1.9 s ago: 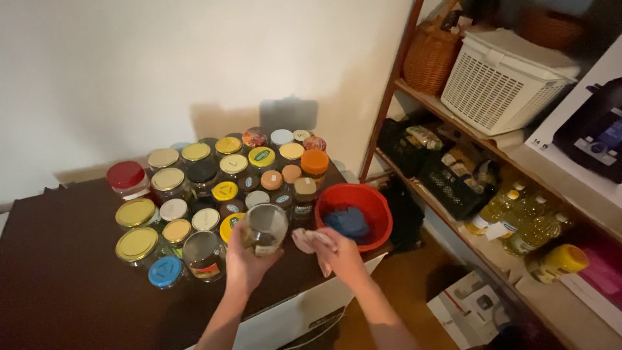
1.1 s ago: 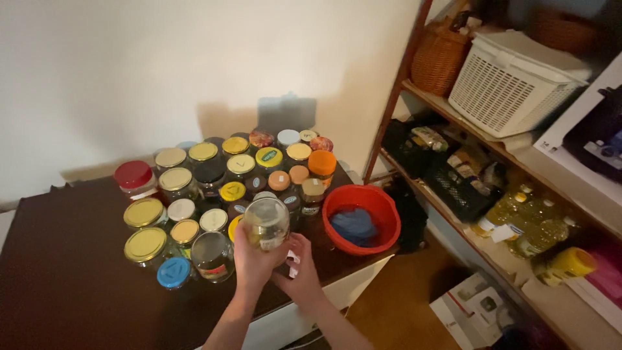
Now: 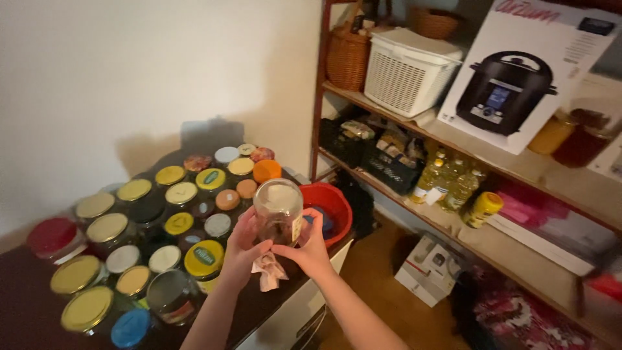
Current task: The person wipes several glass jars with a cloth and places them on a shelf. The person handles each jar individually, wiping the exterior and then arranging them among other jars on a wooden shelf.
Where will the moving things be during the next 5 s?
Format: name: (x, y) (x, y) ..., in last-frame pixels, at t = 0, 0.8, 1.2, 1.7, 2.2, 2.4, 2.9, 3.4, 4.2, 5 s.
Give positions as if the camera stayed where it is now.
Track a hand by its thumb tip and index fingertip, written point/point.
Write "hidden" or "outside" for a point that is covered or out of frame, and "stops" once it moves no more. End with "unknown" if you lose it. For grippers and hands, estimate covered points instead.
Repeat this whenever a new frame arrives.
clear lidless glass jar with pale label: (279, 211) (377, 162) (418, 140) (446, 112) (469, 42) (481, 10) outside outside outside outside
left hand: (271, 240)/(257, 206) (384, 188)/(353, 161) (428, 155)/(395, 136) (436, 125)/(422, 107) (463, 63)/(438, 44) (481, 30)/(453, 11) outside outside outside outside
right hand: (273, 245)/(299, 217) (371, 193)/(393, 166) (411, 167)/(428, 146) (442, 137)/(456, 116) (466, 68)/(482, 52) (469, 41)/(487, 24) outside outside outside outside

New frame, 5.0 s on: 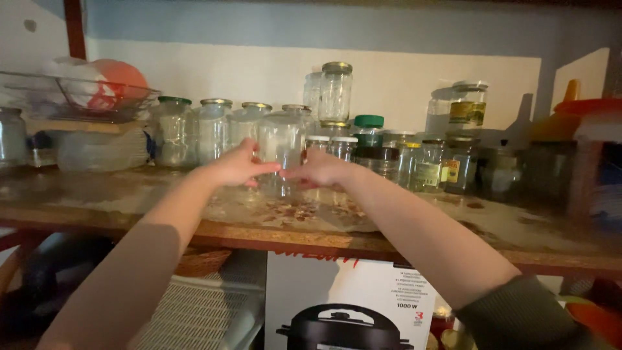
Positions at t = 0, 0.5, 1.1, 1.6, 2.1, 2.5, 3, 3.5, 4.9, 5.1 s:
left hand: (286, 168)/(256, 152) (278, 189)/(256, 171) (273, 183)/(259, 180) (273, 187)/(268, 182) (266, 187)/(267, 184) (263, 190)/(260, 199) (260, 192)/(256, 200) (264, 188)/(257, 199) (262, 200)/(268, 207) (265, 206)/(270, 211)
right hand: (274, 177)/(301, 163) (276, 186)/(301, 185) (285, 191)/(302, 195) (299, 183)/(305, 181) (296, 187)/(301, 184) (308, 187)/(303, 185) (311, 191)/(305, 185) (308, 189)/(302, 185) (290, 209)/(290, 198) (288, 217)/(288, 205)

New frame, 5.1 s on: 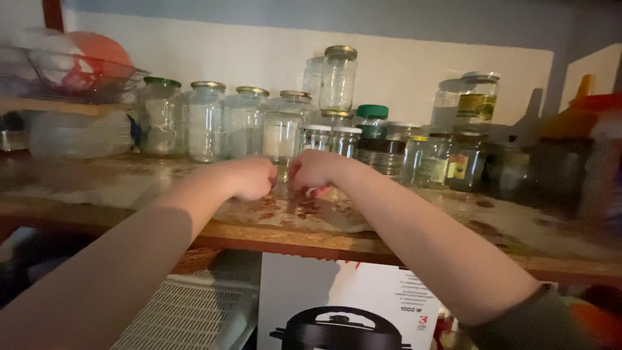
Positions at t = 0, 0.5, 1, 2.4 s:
left hand: (265, 184)/(270, 191) (248, 179)/(257, 182) (256, 170)/(260, 166) outside/(262, 349)
right hand: (289, 196)/(287, 185) (293, 196)/(292, 183) (286, 190)/(282, 181) (317, 316)/(314, 326)

